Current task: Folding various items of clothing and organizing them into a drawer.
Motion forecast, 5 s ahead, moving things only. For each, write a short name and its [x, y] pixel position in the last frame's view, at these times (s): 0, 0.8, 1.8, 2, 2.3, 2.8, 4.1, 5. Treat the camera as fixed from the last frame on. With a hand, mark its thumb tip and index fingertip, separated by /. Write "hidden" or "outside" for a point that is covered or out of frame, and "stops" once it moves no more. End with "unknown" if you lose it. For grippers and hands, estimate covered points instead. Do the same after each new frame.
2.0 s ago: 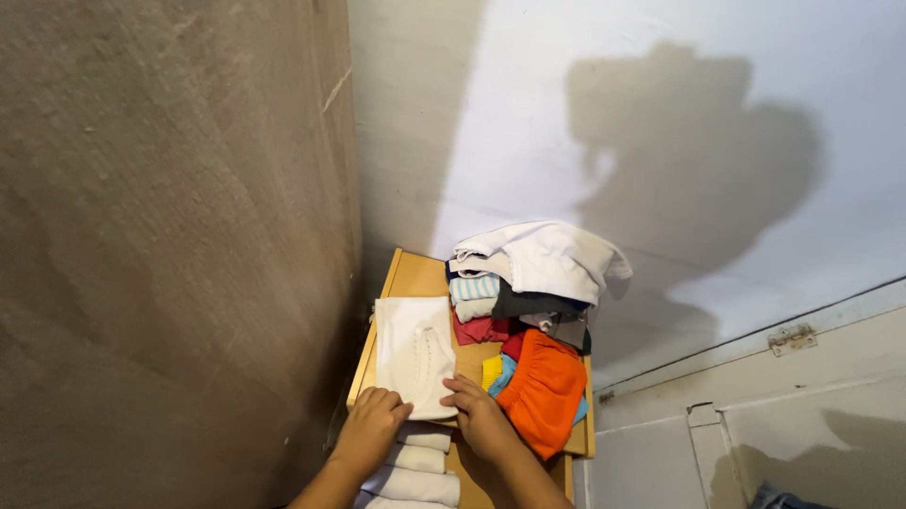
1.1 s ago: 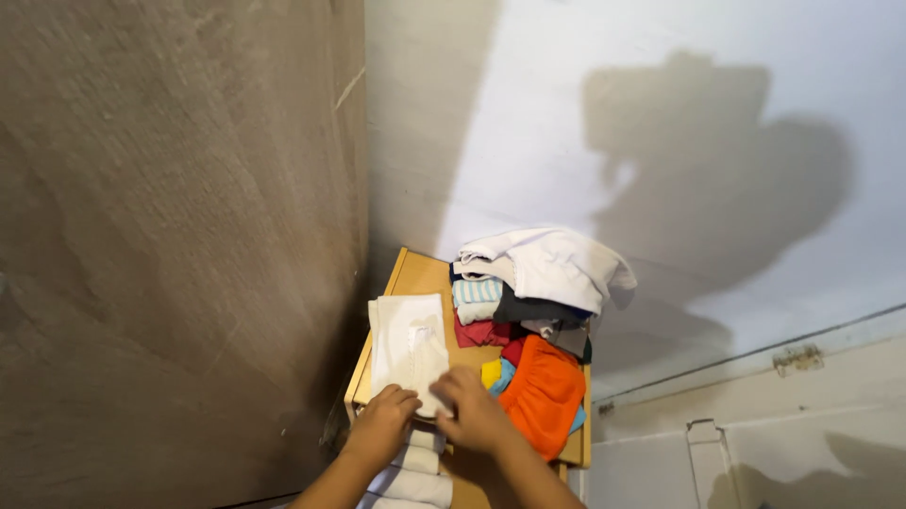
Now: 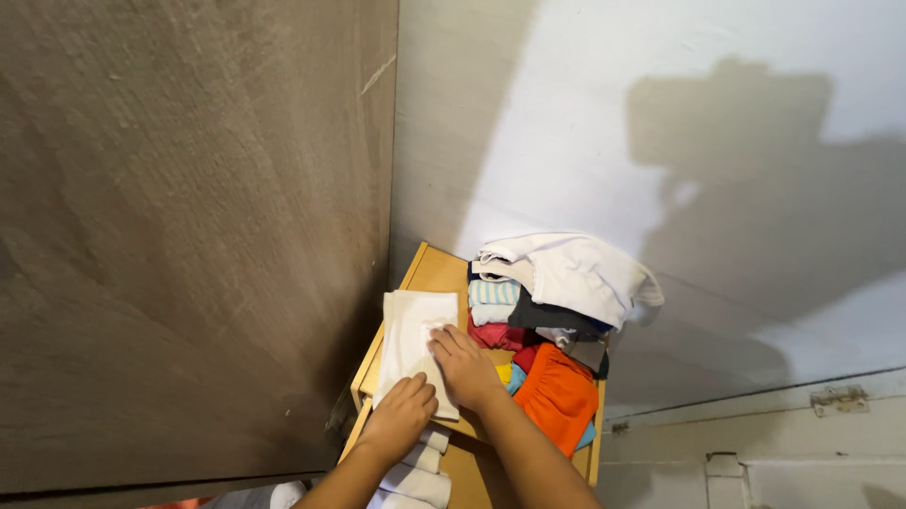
left hand: [420, 413]/[428, 405] [436, 409]/[436, 403] [418, 405]/[412, 397] [416, 404]/[413, 386] [407, 414]/[414, 400] [412, 407]/[415, 399] [424, 397]/[437, 389] [431, 392]/[431, 382]
right hand: [444, 365]/[430, 345] [467, 368]/[460, 353] [450, 409]/[448, 404] [449, 418]/[446, 403] [447, 415]/[446, 398] [457, 405]/[456, 396] [453, 387]/[437, 355] [452, 400]/[448, 383]

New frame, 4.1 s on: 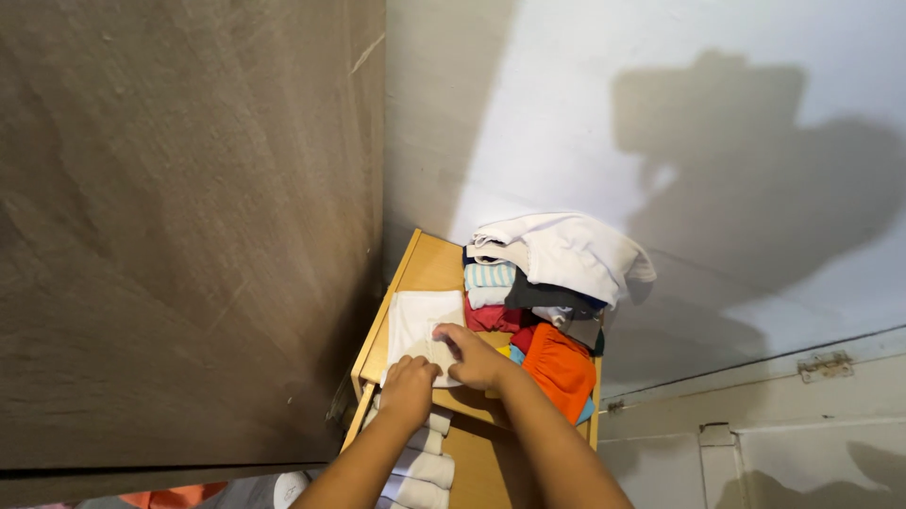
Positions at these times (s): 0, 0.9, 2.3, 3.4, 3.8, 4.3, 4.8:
white folded undershirt: [425, 334] [431, 329] [428, 323] [426, 325] [427, 323] [426, 324] [433, 355]
left hand: [426, 380]/[439, 372] [433, 374]/[433, 365] [439, 359]/[436, 347] [429, 352]/[432, 350] [430, 354]/[421, 337] [425, 363]/[429, 344] [433, 377]/[425, 372]
right hand: [454, 370]/[437, 338] [454, 381]/[450, 365] [445, 369]/[444, 352] [446, 365]/[444, 346] [441, 358]/[441, 335] [448, 359]/[441, 335] [448, 371]/[445, 357]

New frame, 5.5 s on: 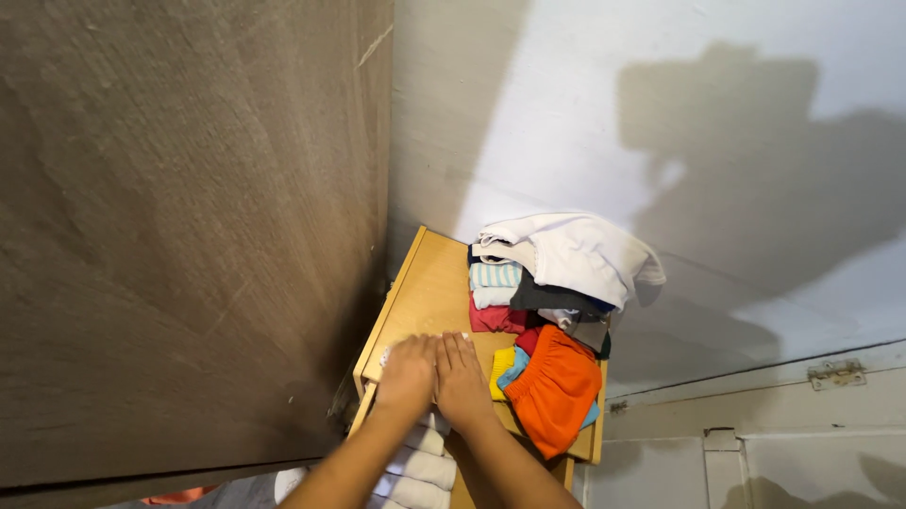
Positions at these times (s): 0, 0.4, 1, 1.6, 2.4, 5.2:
white folded undershirt: [429, 351] [428, 354] [431, 363] [419, 383] [482, 449] [433, 435]
left hand: [427, 368]/[430, 348] [426, 370]/[427, 332] [419, 371]/[426, 353] [424, 384]/[432, 384] [442, 429]/[426, 406] [434, 417]/[428, 387]
right hand: [440, 369]/[441, 338] [428, 369]/[439, 333] [439, 378]/[439, 351] [442, 411]/[454, 371] [494, 456]/[488, 446] [536, 425]/[532, 416]

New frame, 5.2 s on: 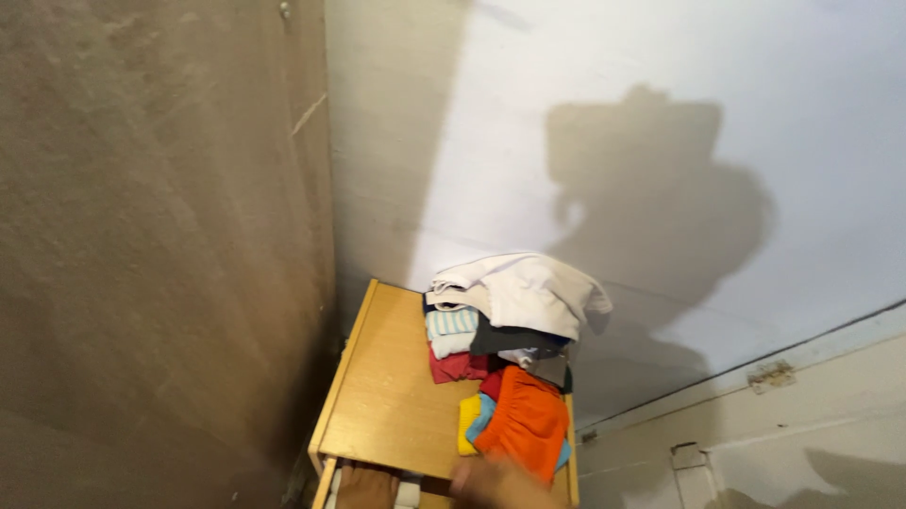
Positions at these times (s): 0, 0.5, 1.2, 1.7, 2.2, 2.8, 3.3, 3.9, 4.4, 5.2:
white lace-trimmed undershirt: [535, 293] [536, 293] [548, 287] [448, 421] [426, 440] [466, 494] [506, 508] [485, 330] [444, 357] [466, 408]
left hand: [401, 475]/[392, 442] [400, 486]/[386, 451] [464, 420]/[452, 367] [433, 401]/[450, 397] [398, 397]/[396, 388] [385, 378]/[382, 382] [433, 451]/[448, 403] [355, 238]/[363, 221] [324, 220]/[334, 173] [374, 250]/[371, 185]
right hand: [506, 466]/[500, 457] [576, 329]/[584, 320] [558, 325]/[564, 311] [459, 462]/[469, 421] [482, 415]/[483, 413] [604, 432]/[604, 430] [638, 437]/[629, 400] [637, 362]/[621, 336] [599, 416]/[581, 423] [589, 471]/[611, 490]

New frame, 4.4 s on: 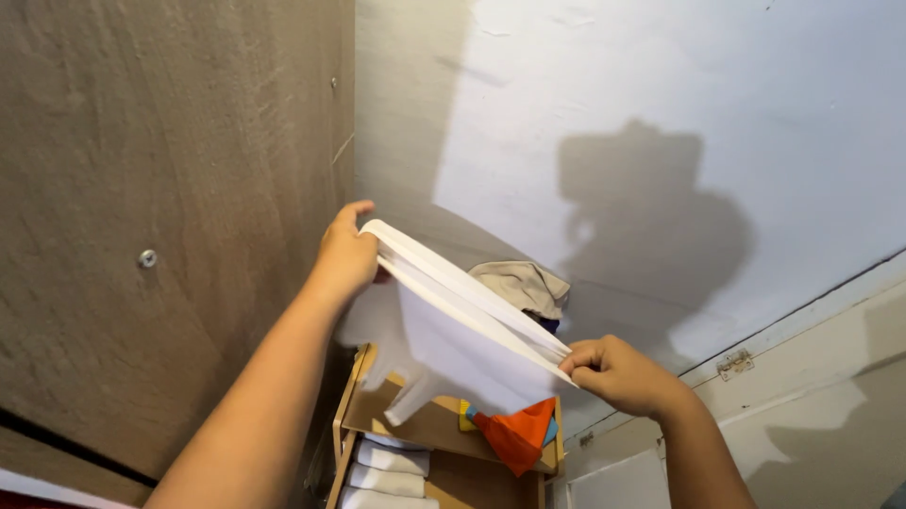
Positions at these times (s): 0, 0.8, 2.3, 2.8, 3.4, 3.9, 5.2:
white lace-trimmed undershirt: [456, 325] [471, 352] [530, 353] [506, 353] [453, 388] [470, 379] [484, 379]
left hand: [370, 236]/[374, 204] [405, 255]/[401, 211] [437, 292]/[452, 275] [428, 290]/[440, 287] [390, 285]/[396, 292] [459, 345]/[471, 351] [458, 342]/[467, 334]
right hand: [575, 375]/[563, 383] [562, 404]/[580, 420] [654, 353]/[650, 344] [640, 354]/[638, 342] [603, 342]/[580, 347] [493, 348]/[492, 347] [550, 363]/[543, 350]

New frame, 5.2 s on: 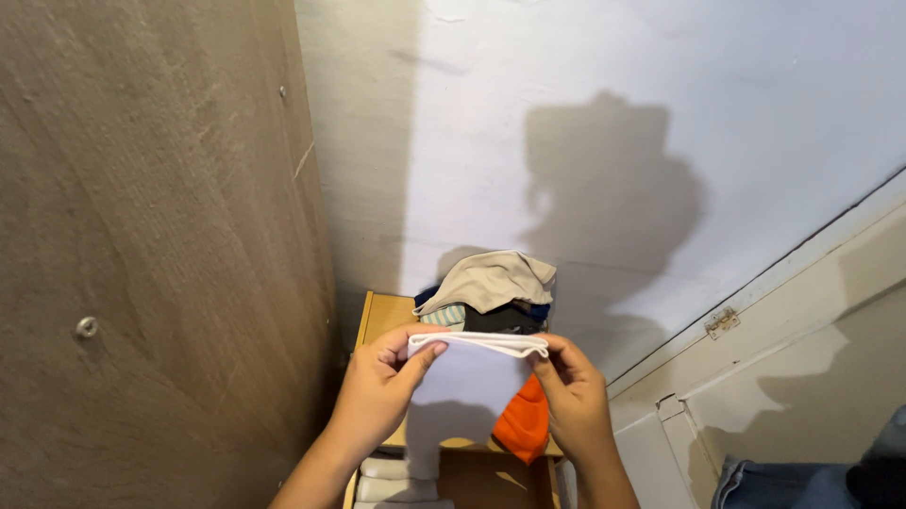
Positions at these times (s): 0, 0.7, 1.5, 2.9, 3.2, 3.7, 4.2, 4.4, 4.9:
white lace-trimmed undershirt: [470, 382] [462, 385] [423, 419] [444, 384] [436, 385] [430, 432] [408, 302] [396, 363] [395, 381]
left hand: [439, 349]/[448, 338] [425, 406]/[447, 398] [402, 403]/[385, 375] [433, 412]/[431, 396] [464, 433]/[455, 410] [427, 417]/[426, 411] [377, 340]/[383, 320] [377, 419]/[386, 398] [396, 452]/[395, 406]
right hand: [535, 356]/[527, 343] [513, 313]/[494, 306] [454, 407]/[463, 354] [463, 350]/[451, 342] [443, 386]/[445, 361] [459, 418]/[448, 388] [447, 314]/[445, 303] [443, 392]/[439, 383] [426, 411]/[428, 393]

